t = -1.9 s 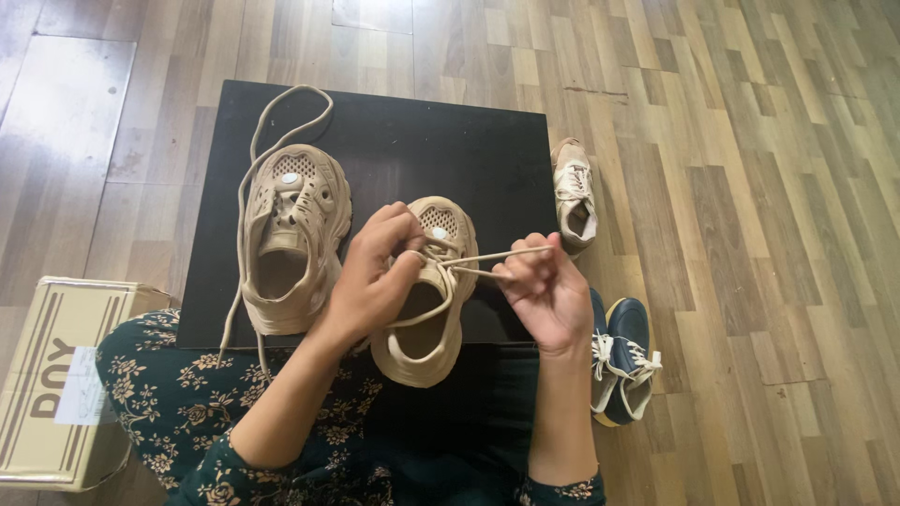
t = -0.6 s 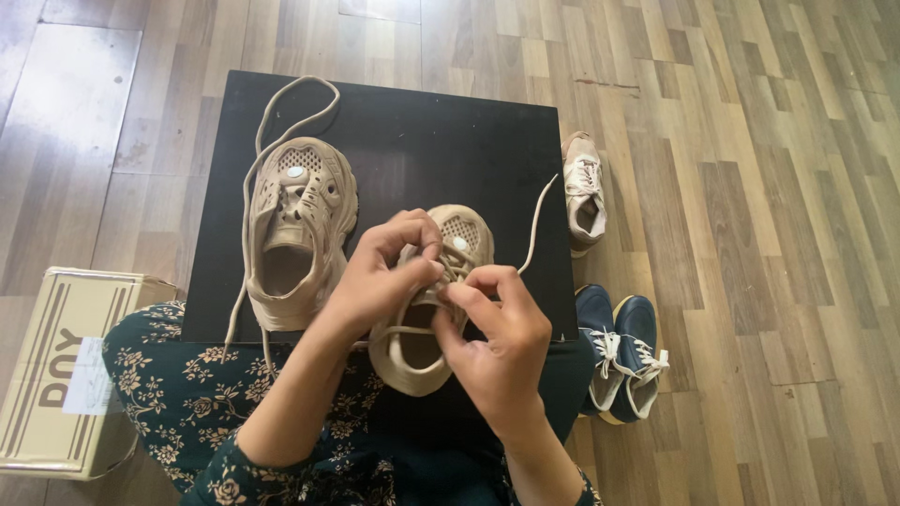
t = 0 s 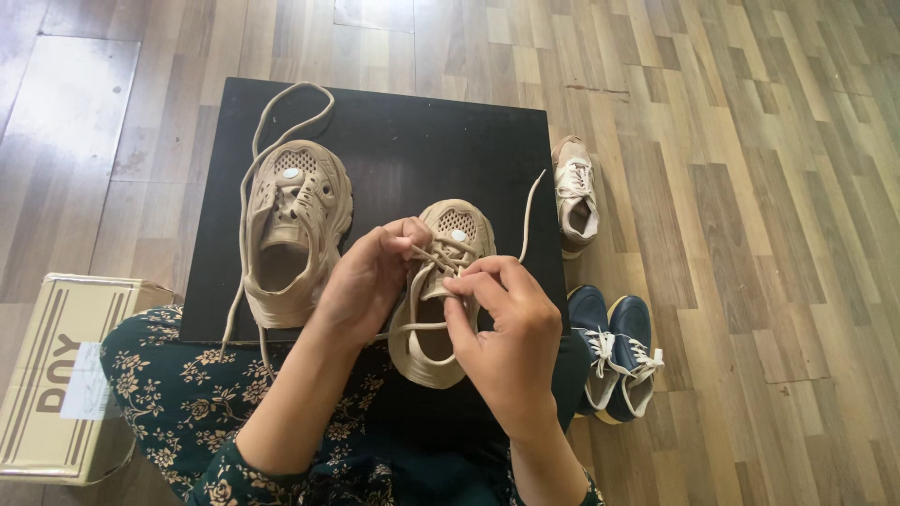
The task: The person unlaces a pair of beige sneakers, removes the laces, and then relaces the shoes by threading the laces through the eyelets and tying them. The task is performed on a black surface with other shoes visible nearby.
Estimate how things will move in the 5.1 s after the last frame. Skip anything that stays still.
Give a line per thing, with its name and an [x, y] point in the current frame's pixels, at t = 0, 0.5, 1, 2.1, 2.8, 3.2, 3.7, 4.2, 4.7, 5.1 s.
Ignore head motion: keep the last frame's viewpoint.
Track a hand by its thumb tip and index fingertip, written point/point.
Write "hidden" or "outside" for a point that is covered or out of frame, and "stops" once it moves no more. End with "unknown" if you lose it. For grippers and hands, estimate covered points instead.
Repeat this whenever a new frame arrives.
beige shoelace: [446, 263] [451, 260] [456, 258] [467, 263] [463, 261] [466, 265] [466, 262] [464, 264] [457, 261] [461, 269]
left hand: [408, 240]/[411, 252] [411, 224]/[412, 243] [431, 240]/[426, 250] [451, 265]/[447, 229] [427, 255]/[414, 269] [449, 257]/[446, 243] [450, 277]/[454, 256] [454, 277]/[441, 267] [433, 248]/[434, 261] [454, 271]/[439, 271]
right hand: [452, 293]/[455, 283] [453, 300]/[470, 270] [456, 288]/[475, 271] [465, 288]/[469, 279] [464, 281]/[480, 277] [459, 304]/[469, 277] [478, 269]/[477, 238] [469, 267]/[472, 258] [477, 250]/[471, 258] [475, 283]/[466, 250]

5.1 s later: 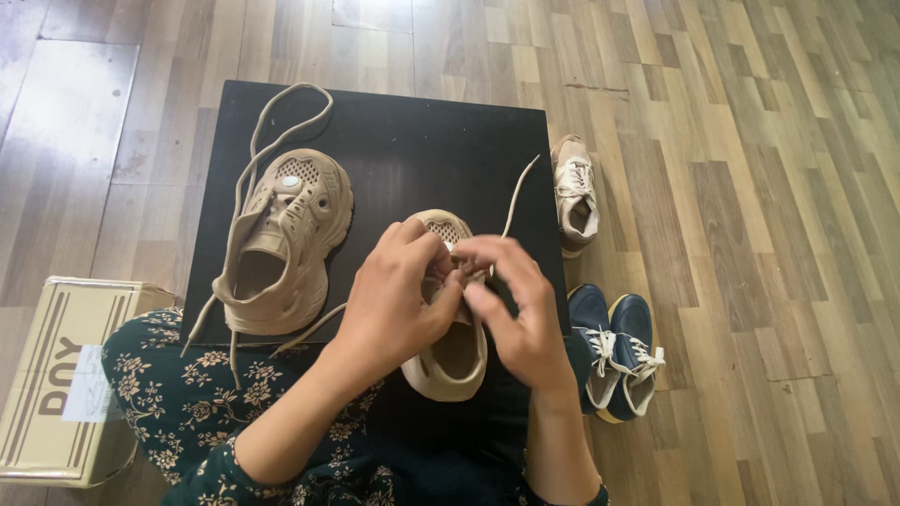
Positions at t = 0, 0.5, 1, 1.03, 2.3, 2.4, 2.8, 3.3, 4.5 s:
beige sneaker: [443, 305] [448, 315] [441, 308] [443, 305] [464, 337] [461, 335] [460, 306] [451, 301] [453, 292]
left hand: [456, 275]/[441, 275] [445, 301]/[440, 292] [442, 271]/[421, 263] [441, 268]/[421, 260] [452, 276]/[438, 294] [437, 264]/[433, 288] [442, 270]/[429, 283] [432, 275]/[423, 299] [447, 269]/[450, 259]
right hand: [477, 287]/[468, 254] [467, 299]/[472, 278] [458, 298]/[483, 289] [457, 294]/[483, 287] [503, 260]/[495, 278] [516, 256]/[507, 279] [542, 274]/[535, 290] [538, 249]/[530, 275] [479, 264]/[482, 258]

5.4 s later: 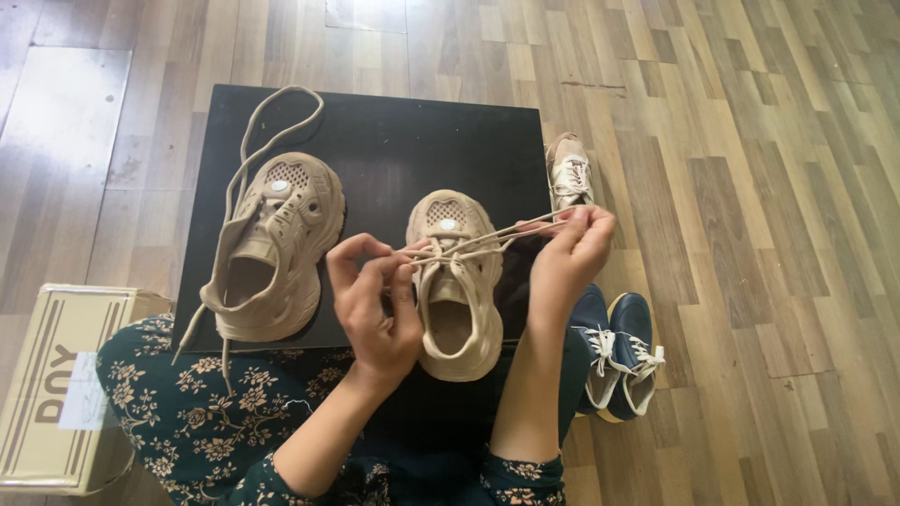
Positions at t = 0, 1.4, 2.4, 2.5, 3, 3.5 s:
beige sneaker: [454, 285] [453, 283] [447, 301] stops
beige shoelace: [454, 253] [461, 248] [459, 269] [457, 281] [467, 278] [469, 273]
left hand: [401, 255]/[407, 253] [425, 245]/[439, 255] [420, 262]/[421, 254] [432, 268]/[432, 258] [440, 277]/[438, 267] [445, 278]/[450, 271]
right hand: [573, 205]/[563, 209] [494, 238]/[496, 240] [487, 272]/[480, 262] [470, 294]/[464, 274] [467, 295]/[467, 284] [466, 285]/[464, 274]

